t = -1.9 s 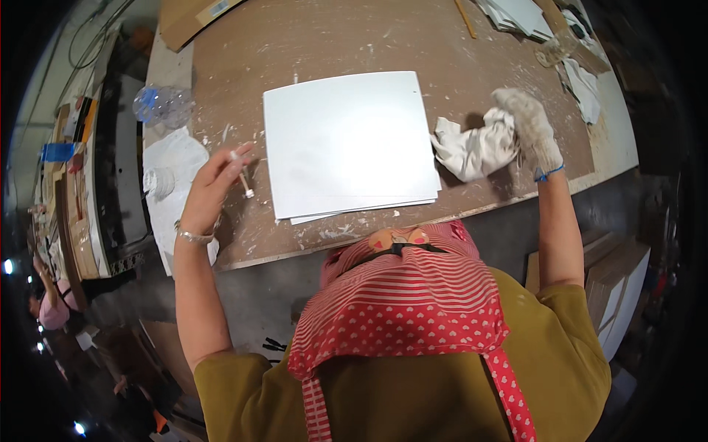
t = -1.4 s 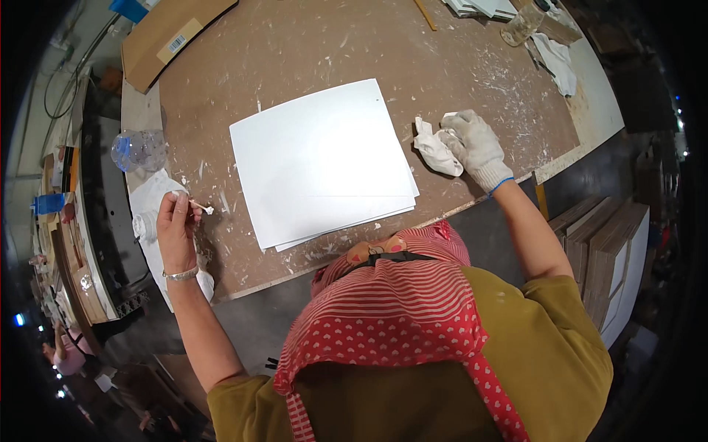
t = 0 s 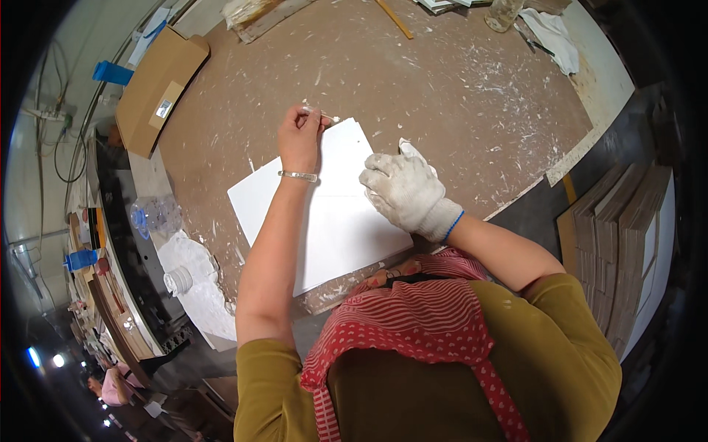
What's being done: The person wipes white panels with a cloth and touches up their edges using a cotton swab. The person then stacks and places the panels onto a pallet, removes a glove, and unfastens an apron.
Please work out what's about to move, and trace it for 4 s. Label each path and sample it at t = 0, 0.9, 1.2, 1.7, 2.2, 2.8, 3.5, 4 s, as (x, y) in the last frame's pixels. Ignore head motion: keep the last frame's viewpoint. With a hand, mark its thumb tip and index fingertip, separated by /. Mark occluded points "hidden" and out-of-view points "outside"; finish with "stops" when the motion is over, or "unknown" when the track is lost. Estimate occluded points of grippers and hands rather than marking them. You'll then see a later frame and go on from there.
cotton swab: (324, 116) (329, 118) (331, 118) (341, 115) (333, 115) (178, 252) (221, 191) (218, 190)
white wiping cloth: (414, 155) (413, 154) (413, 153) (412, 152) (413, 152) (386, 200) stops
left hand: (320, 109)/(319, 112) (323, 117)/(322, 120) (325, 117)/(325, 119) (332, 115)/(332, 117) (328, 117)/(328, 119) (175, 246)/(178, 246) (213, 189)/(214, 194) (213, 189)/(214, 195)

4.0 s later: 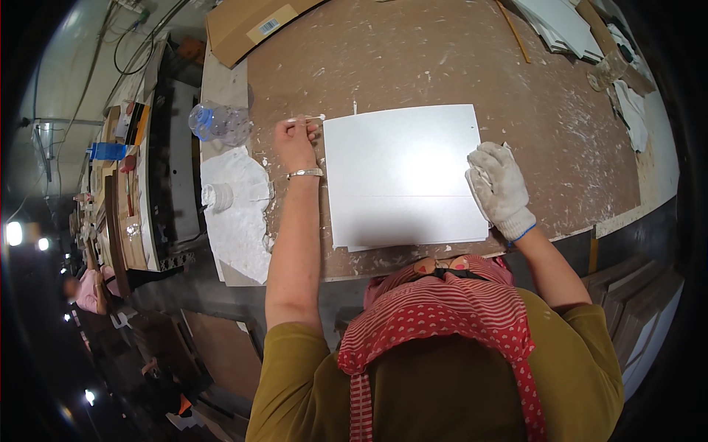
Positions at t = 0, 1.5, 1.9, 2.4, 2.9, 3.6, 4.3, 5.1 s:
cotton swab: (310, 118) (260, 201) stops
white wiping cloth: (476, 190) (497, 180) (518, 174) (567, 192) (539, 120) (510, 85) (342, 119) (475, 184)
left hand: (300, 117)/(298, 123) (248, 200)/(237, 200) (331, 207)/(311, 182) (383, 180)/(381, 146) (382, 190)/(375, 151) (377, 197)/(363, 155) (399, 202)/(393, 201) (363, 145)/(354, 116)
right hand: (475, 174)/(476, 160) (512, 152)/(509, 136) (549, 144)/(547, 128) (569, 173)/(570, 171) (537, 101)/(535, 97) (470, 106)/(464, 99) (361, 89)/(356, 91) (449, 235)/(447, 233)

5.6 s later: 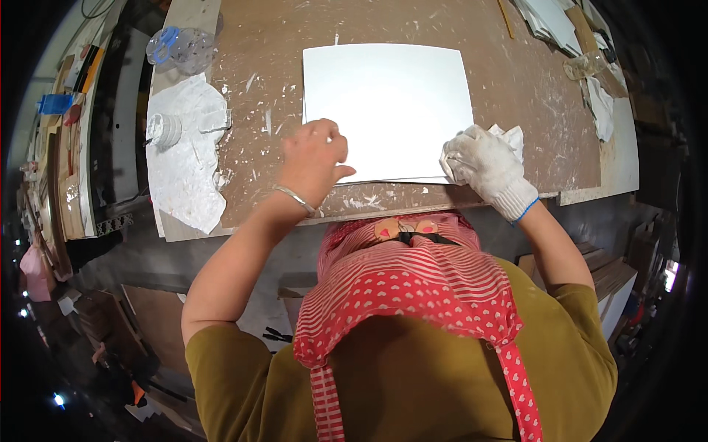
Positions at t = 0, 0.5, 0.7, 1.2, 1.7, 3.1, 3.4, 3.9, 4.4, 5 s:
white wiping cloth: (500, 144) (506, 145) (504, 139) (487, 157) (484, 160) (512, 179) (510, 181) (507, 189) (465, 195) (459, 195)
left hand: (348, 169)/(338, 158) (345, 170)/(335, 161) (347, 141)/(349, 110) (354, 134)/(359, 102) (354, 133)/(360, 101) (373, 126)/(377, 94) (377, 126)/(382, 93) (381, 126)/(383, 91) unknown
right hand: (460, 164)/(455, 152) (458, 162)/(455, 151) (462, 157)/(461, 154) (415, 169)/(421, 169) (416, 174)/(421, 174) (463, 165)/(470, 168) (462, 170)/(466, 176) (455, 171)/(460, 176) (392, 182)/(393, 177) (384, 184)/(389, 177)

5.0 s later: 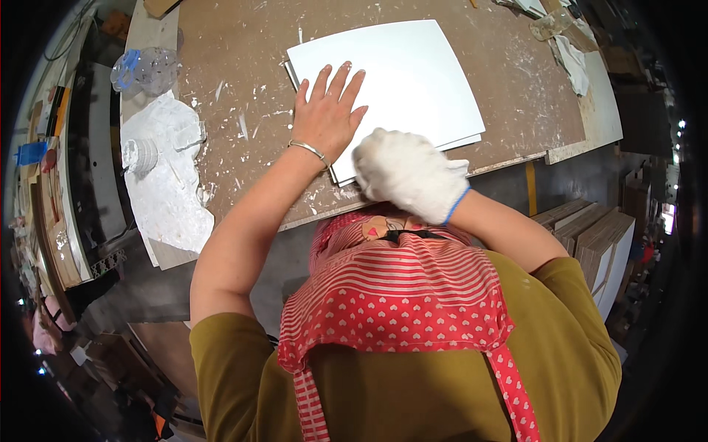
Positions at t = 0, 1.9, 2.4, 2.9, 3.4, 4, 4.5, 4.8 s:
white wiping cloth: (451, 168) (526, 153) (539, 112) (539, 112) (539, 112) (520, 100) (503, 73) (514, 71)
right hand: (373, 169)/(377, 161) (529, 126)/(530, 119) (483, 63)/(488, 49) (448, 92)/(452, 72) (458, 102)/(459, 82) (535, 94)/(543, 79) (504, 83)/(500, 71) (514, 68)/(519, 58)

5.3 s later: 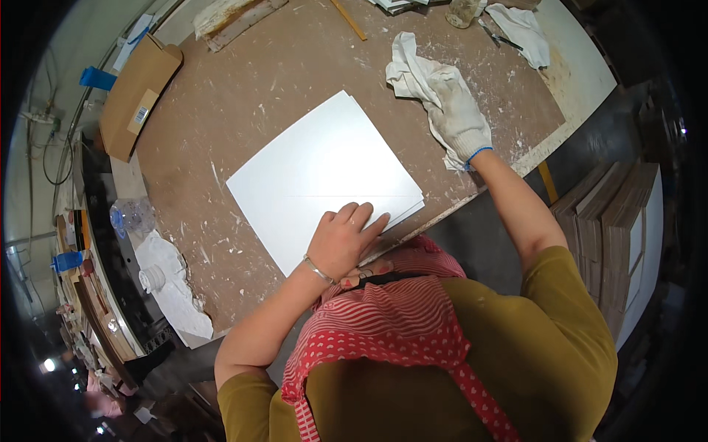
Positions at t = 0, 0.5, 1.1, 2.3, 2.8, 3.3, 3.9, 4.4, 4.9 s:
white wiping cloth: (426, 88) (303, 75) (407, 47) stops
white panel: (325, 180) (325, 180) (325, 180) (340, 175) (341, 156) (293, 127) (257, 96) (266, 72) (262, 58)
pair of white panels: hidden hidden hidden (377, 234) (381, 200) (299, 157) (270, 130) (263, 129) (276, 120)
left hand: (374, 242)/(382, 222) (334, 211)/(310, 171) (244, 240)/(255, 233) (268, 257)/(288, 250) (297, 271)/(268, 245) (243, 206)/(220, 191) (215, 175)/(213, 176) (332, 115)/(275, 59) (329, 116)/(292, 68)
right hand: (432, 105)/(434, 84) (333, 87)/(327, 74) (425, 106)/(418, 81) (443, 169)/(415, 132) (415, 126)/(411, 131) (386, 70)/(377, 70) (376, 68)/(367, 38) (384, 23)/(355, 25) (378, 31)/(362, 19)

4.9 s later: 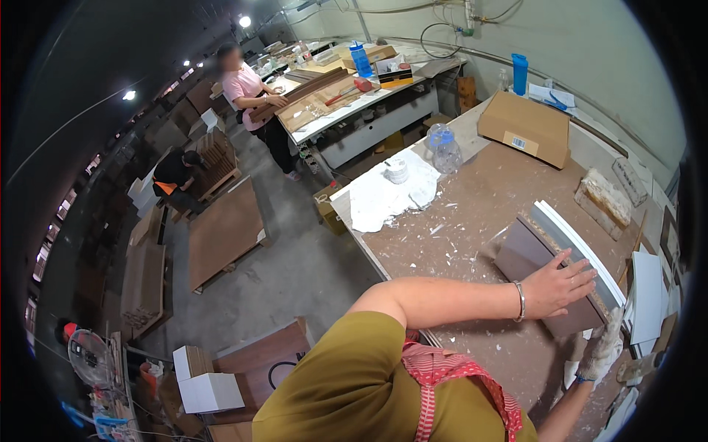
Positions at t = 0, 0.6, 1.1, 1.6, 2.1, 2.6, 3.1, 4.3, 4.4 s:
white panel: (583, 250) (617, 277) (594, 261) (601, 272) (595, 244) (596, 251) (592, 253) (585, 266) (587, 267)
pair of white panels: (548, 276) (564, 263) (505, 231) (531, 267) (533, 270) (560, 288) (560, 290) (552, 293) (555, 294)
left hand: (562, 316)/(590, 285) (546, 237)/(551, 228) (453, 195)/(461, 193) (484, 260)/(491, 257) (487, 264)/(500, 267) (508, 280)/(511, 276) (545, 344)/(560, 335) (530, 200)/(542, 204) (532, 206)/(543, 207)
right hand: (608, 323)/(614, 308) (606, 304)/(614, 296) (598, 309)/(611, 294) (611, 316)/(611, 310) (601, 306)/(608, 300) (598, 307)/(607, 307) (582, 324)/(592, 305) (590, 323)/(615, 324) (593, 326)/(615, 326)

